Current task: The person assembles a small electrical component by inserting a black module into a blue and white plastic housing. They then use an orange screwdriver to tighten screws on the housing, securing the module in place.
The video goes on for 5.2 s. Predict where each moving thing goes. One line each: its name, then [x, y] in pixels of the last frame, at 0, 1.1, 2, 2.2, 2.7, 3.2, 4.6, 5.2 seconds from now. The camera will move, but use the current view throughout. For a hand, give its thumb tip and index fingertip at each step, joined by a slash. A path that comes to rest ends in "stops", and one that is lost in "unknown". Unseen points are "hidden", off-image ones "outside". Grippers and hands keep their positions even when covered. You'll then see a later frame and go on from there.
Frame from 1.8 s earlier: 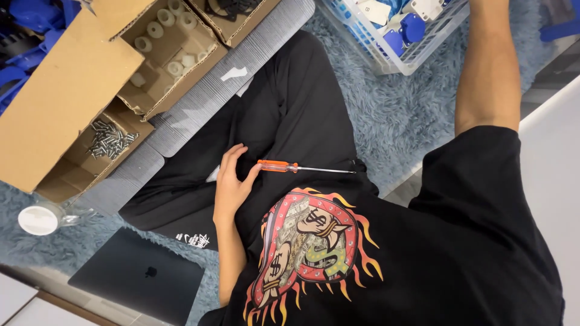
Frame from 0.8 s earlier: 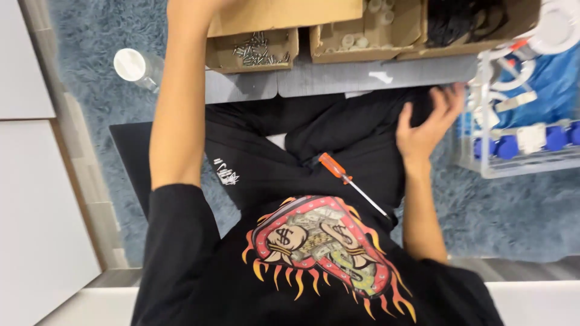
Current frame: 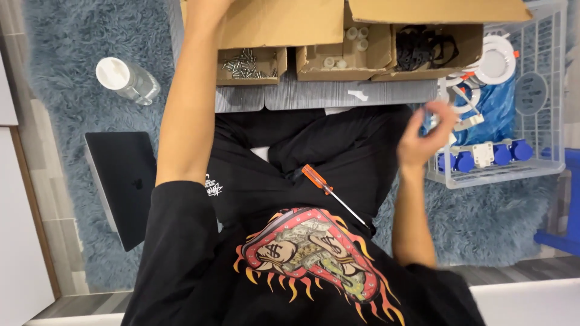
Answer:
black rubber gasket: hidden hidden [427, 72] [377, 90] [315, 101] [311, 99] stops
left hand: [281, 17]/outside [313, 117]/[311, 92] [316, 118]/[303, 89] [314, 127]/[303, 99] [298, 114]/[304, 110] [300, 109]/[302, 105] [301, 110]/[302, 108] [302, 117]/[301, 118]
right hand: [420, 108]/[426, 104] [413, 57]/[431, 50] [442, 64]/[446, 58] [390, 92]/[401, 83] [326, 104]/[332, 95] [322, 107]/[323, 101] [326, 106]/[322, 110] [327, 110]/[323, 116]

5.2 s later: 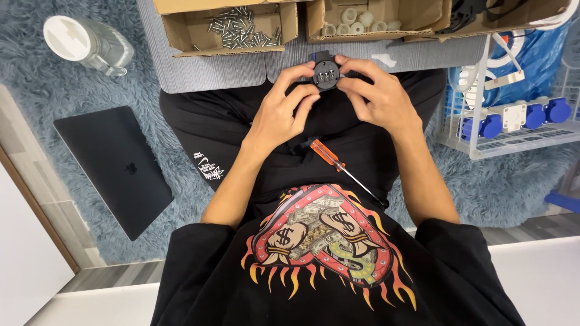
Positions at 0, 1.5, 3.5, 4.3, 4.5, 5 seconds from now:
blue socket module with black back: [326, 72] [328, 104] [289, 120] [296, 112] [314, 114] [321, 115]
black rubber gasket: [326, 73] [328, 106] [292, 122] hidden hidden hidden
left hand: [316, 94]/[315, 94] [331, 116]/[318, 92] [277, 122]/[282, 98] [309, 136]/[291, 90] [322, 132]/[315, 97] [329, 134]/[330, 100]
right hand: [346, 80]/[342, 89] [342, 94]/[344, 93] unknown

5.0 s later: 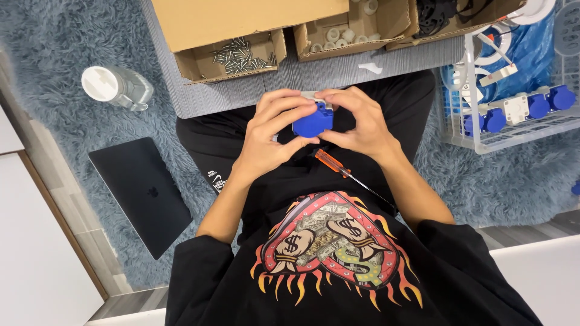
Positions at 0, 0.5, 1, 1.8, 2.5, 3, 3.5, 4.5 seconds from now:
blue socket module with black back: [312, 121] [312, 125] [311, 123] [294, 117] [287, 119] [288, 126] [296, 129] [296, 130]
white plastic housing: [311, 101] [312, 108] [312, 105] [297, 103] [297, 107] [298, 110] [304, 113] [302, 114]
small white plastic cap: hidden hidden hidden hidden hidden [382, 70] [332, 115] [321, 120]
left hand: [321, 137]/[316, 107] [321, 147]/[315, 113] [319, 142]/[315, 111] [300, 122]/[290, 95] [291, 125]/[287, 97] [295, 129]/[289, 101] [306, 131]/[294, 100] [308, 134]/[295, 103]
right hand: [310, 128]/[323, 97] [310, 131]/[323, 103] [309, 132]/[322, 105] [364, 65]/[364, 46] [347, 14]/[374, 28] [362, 70]/[376, 66] [330, 123]/[332, 109] [323, 124]/[319, 119]

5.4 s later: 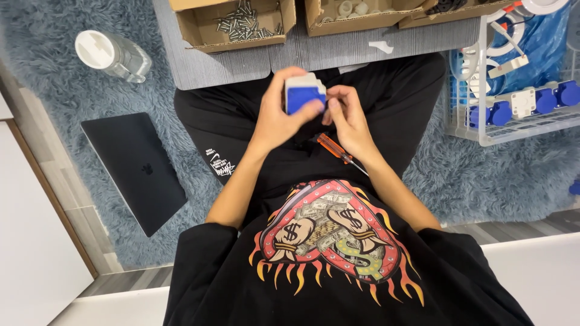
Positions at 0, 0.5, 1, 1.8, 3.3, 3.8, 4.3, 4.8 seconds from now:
orange-handled screwdriver: [348, 158] [346, 161] [367, 176] [390, 93] [378, 46] [397, 79] [408, 73] [407, 71]
blue socket module with black back: [304, 100] [317, 70] [321, 60] [313, 55] stops
white plastic housing: [305, 85] [313, 76] [320, 74] [308, 70] stops
small metal screw: hidden hidden hidden hidden [243, 29] [268, 65] [269, 76] [274, 85]
left hand: [323, 110]/[302, 71] [330, 86]/[307, 51] [330, 79]/[300, 35] [300, 102]/[295, 90] [253, 67]/[242, 47] [272, 63]/[271, 53] [278, 72]/[277, 68] [283, 78]/[279, 79]
right hand: [331, 102]/[327, 95] [332, 160]/[334, 141] [350, 166]/[353, 153] [424, 104]/[471, 104] [416, 40]/[462, 28] [440, 73]/[489, 52] [459, 62]/[508, 37] [457, 60]/[510, 20]

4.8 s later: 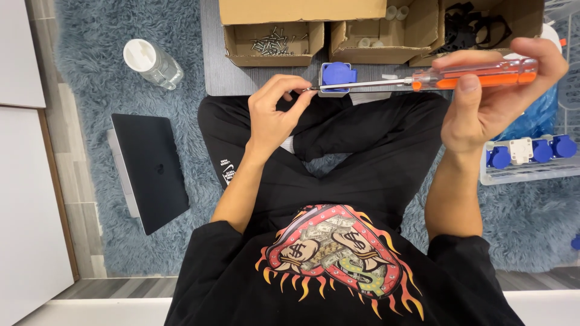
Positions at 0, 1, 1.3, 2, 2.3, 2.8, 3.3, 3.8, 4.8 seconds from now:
orange-handled screwdriver: [426, 81] [428, 57] [414, 47] [399, 50] [396, 49] [399, 53] [397, 48] [398, 50] [396, 53]
small metal screw: [307, 89] [346, 95] [347, 84] stops
left hand: [312, 89]/[309, 88] [348, 112]/[335, 82] [353, 97]/[341, 69] [351, 90]/[340, 69] stops
right hand: [468, 74]/[511, 46] [444, 43]/outside [419, 35]/outside [379, 41]/[420, 32] [385, 51]/[429, 19] [376, 49]/[416, 35] [392, 51]/[426, 9] [373, 46]/[414, 38] [370, 47]/[422, 22]

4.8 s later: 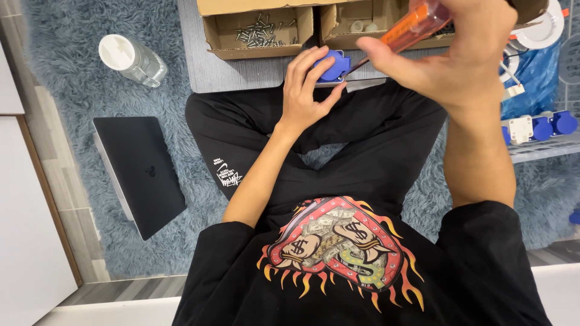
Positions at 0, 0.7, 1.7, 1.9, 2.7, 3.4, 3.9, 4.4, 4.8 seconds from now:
orange-handled screwdriver: [391, 41] [382, 44] [382, 46] [386, 47] [379, 47] [385, 46] [402, 28] [326, 20] [332, 20]
left hand: [343, 80]/[331, 59] [343, 80]/[330, 59] [343, 80]/[331, 59] [343, 81]/[331, 60] [344, 81]/[331, 60] [346, 79]/[331, 61] [346, 79]/[331, 59] [327, 89]/[327, 68] [339, 82]/[322, 67]
right hand: [363, 35]/[419, 4] [374, 48]/[384, 9] [366, 53]/[385, 6] [355, 41]/[401, 22] [374, 59]/[385, 9] [357, 44]/[425, 10] [436, 26]/outside [323, 26]/[325, 9] [337, 22]/[343, 4]

